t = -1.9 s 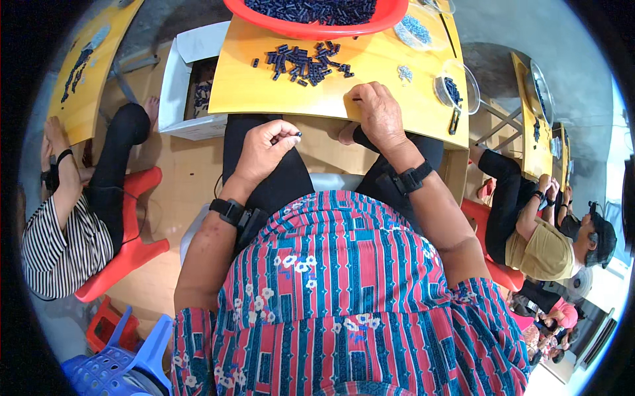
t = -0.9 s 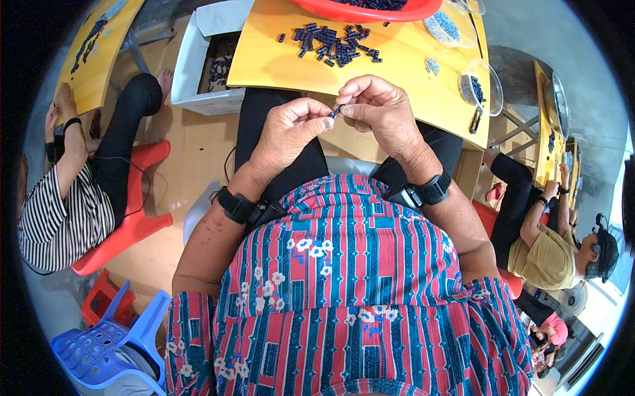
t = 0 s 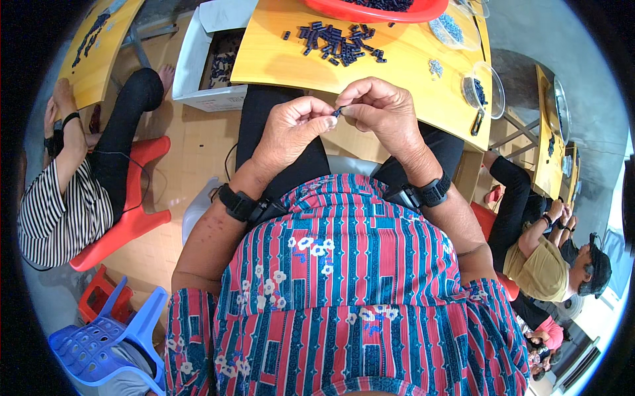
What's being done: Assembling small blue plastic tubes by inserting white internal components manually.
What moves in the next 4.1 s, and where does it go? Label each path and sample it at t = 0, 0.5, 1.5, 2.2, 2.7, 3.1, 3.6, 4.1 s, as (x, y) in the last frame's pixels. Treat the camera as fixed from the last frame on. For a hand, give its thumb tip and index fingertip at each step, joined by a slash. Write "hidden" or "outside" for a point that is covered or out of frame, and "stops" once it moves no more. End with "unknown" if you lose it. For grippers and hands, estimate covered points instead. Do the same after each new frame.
dark blue plastic tube: (336, 113) (335, 113) (336, 107) (340, 103) (363, 90) (364, 96) hidden hidden
left hand: (330, 120)/(332, 117) (330, 120)/(332, 117) (333, 114)/(335, 111) (336, 110)/(337, 108) (360, 97)/(356, 90) (360, 101)/(356, 97) (361, 110)/(359, 103) (359, 129)/(356, 123)
right hand: (346, 111)/(343, 99) (345, 110)/(342, 100) (347, 103)/(340, 93) (347, 103)/(341, 99) (378, 83)/(373, 84) (371, 91)/(372, 95) (365, 104)/(371, 105) (363, 126)/(374, 127)

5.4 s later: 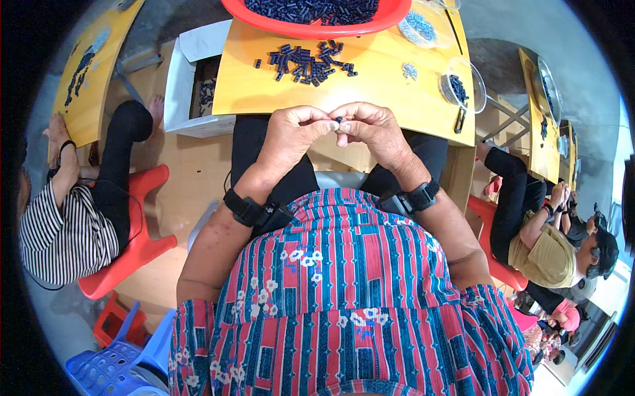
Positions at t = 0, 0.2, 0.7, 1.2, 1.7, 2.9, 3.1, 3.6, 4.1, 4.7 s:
dark blue plastic tube: (338, 120) (344, 121) (475, 88) hidden hidden hidden hidden hidden hidden hidden
dark blue plastic tube: (352, 74) (352, 74) (352, 74) (352, 74) (362, 76) (333, 123) (329, 118) (327, 116) (336, 131) (340, 134)
left hand: (332, 126)/(331, 126) (330, 127)/(333, 124) (294, 148)/(293, 143) (293, 148)/(292, 144) (296, 152)/(295, 149) (323, 133)/(321, 122) (322, 126)/(320, 117) (320, 124)/(322, 120) (320, 145)/(323, 136) (324, 148)/(326, 141)
right hand: (341, 128)/(331, 117) (348, 123)/(342, 116) (473, 90)/(476, 85) (401, 99)/(401, 91) (365, 92)/(367, 86) (334, 126)/(333, 121) (328, 125)/(329, 120) (334, 127)/(336, 127) (406, 106)/(409, 103) (415, 98)/(414, 96)

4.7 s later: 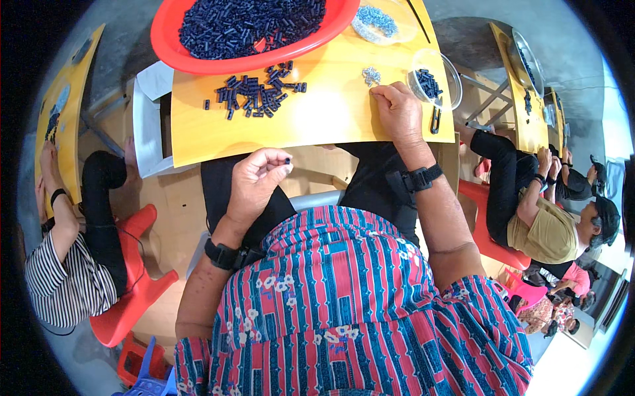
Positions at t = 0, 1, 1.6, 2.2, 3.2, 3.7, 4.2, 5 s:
dark blue plastic tube: (288, 160) (285, 161) (290, 159) (284, 161) (279, 161) (276, 169) stops
tiny silvery-white component: (371, 89) (295, 152) hidden hidden hidden hidden hidden hidden
small dark plastic insert: hidden hidden hidden hidden hidden hidden (310, 88) (313, 100)
left hand: (287, 168)/(288, 160) (293, 161)/(293, 157) (296, 159)/(297, 158) (293, 157)/(295, 159) (284, 164)/(283, 159) (281, 174)/(278, 171) stops
right hand: (377, 95)/(375, 92) (303, 151)/(299, 146) (311, 152)/(304, 145) (300, 153)/(296, 150) (306, 133)/(304, 127) (313, 93)/(309, 77) (314, 94)/(310, 85) (319, 104)/(318, 97)

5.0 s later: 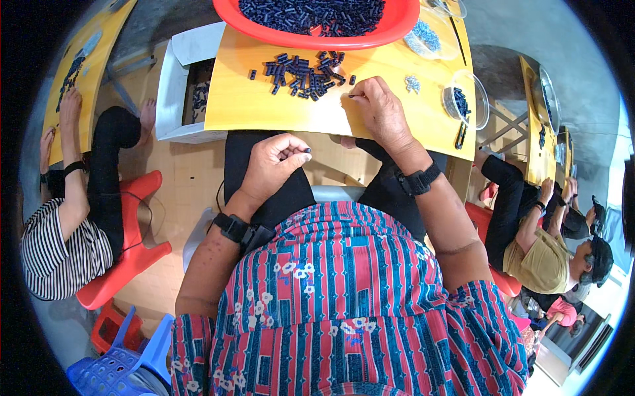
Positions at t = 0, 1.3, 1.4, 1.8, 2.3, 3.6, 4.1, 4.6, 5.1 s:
dark blue plastic tube: (307, 150) (324, 132) (324, 132) (325, 133) hidden (330, 126) (340, 116) (341, 121) hidden
small dark plastic insert: (352, 96) (327, 126) (326, 126) (328, 130) hidden hidden hidden hidden hidden
left hand: (306, 157)/(305, 153) (321, 138)/(319, 135) (321, 140)/(319, 134) (322, 139)/(320, 136) (323, 138)/(324, 132) (327, 133)/(327, 132) (338, 122)/(333, 117) (340, 127)/(334, 122) (339, 131)/(336, 125)
right hand: (357, 101)/(358, 94) (332, 123)/(327, 119) (332, 122)/(327, 119) (331, 124)/(328, 123) (336, 132)/(324, 128) (338, 130)/(331, 121) (351, 106)/(349, 110) (345, 117)/(347, 118) (343, 124)/(345, 122)

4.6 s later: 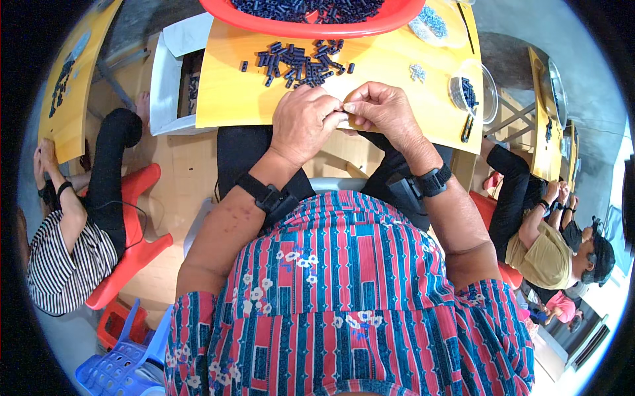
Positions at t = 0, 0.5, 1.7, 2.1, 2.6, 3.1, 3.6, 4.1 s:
dark blue plastic tube: (342, 109) hidden hidden (338, 122) (326, 125) (477, 80) hidden hidden
left hand: (341, 115)/(335, 110) (341, 120)/(337, 114) (329, 145)/(326, 142) (335, 128)/(329, 124) (316, 127)/(317, 127) unknown
right hand: (347, 105)/(348, 106) (345, 112)/(347, 110) (334, 142)/(343, 141) (341, 129)/(337, 120) (329, 130)/(324, 123) (470, 83)/(477, 76) (450, 97)/(452, 90) (452, 98)/(452, 95)

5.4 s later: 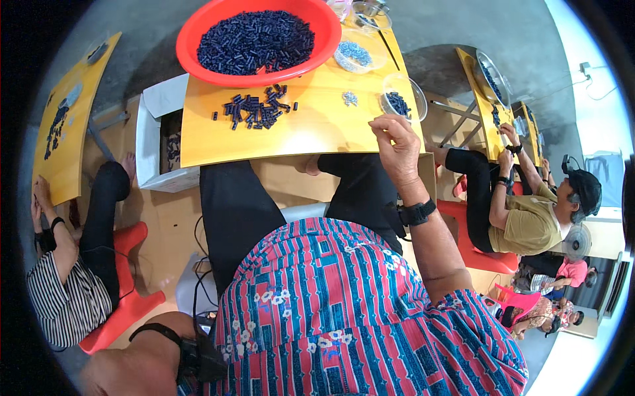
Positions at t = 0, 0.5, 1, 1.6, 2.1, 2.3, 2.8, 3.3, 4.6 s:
dark blue plastic tube: (296, 106) (296, 106) (296, 106) (296, 106) (299, 110) (301, 113) (295, 129) (279, 159) (290, 161)
right hand: (379, 127)/(376, 125) (344, 132)/(337, 123) (320, 88)/(312, 76) (315, 113)/(306, 104) (308, 113)/(302, 109) (309, 116)/(307, 114) (305, 134)/(305, 131) (294, 157)/(291, 154) (298, 162)/(296, 157)

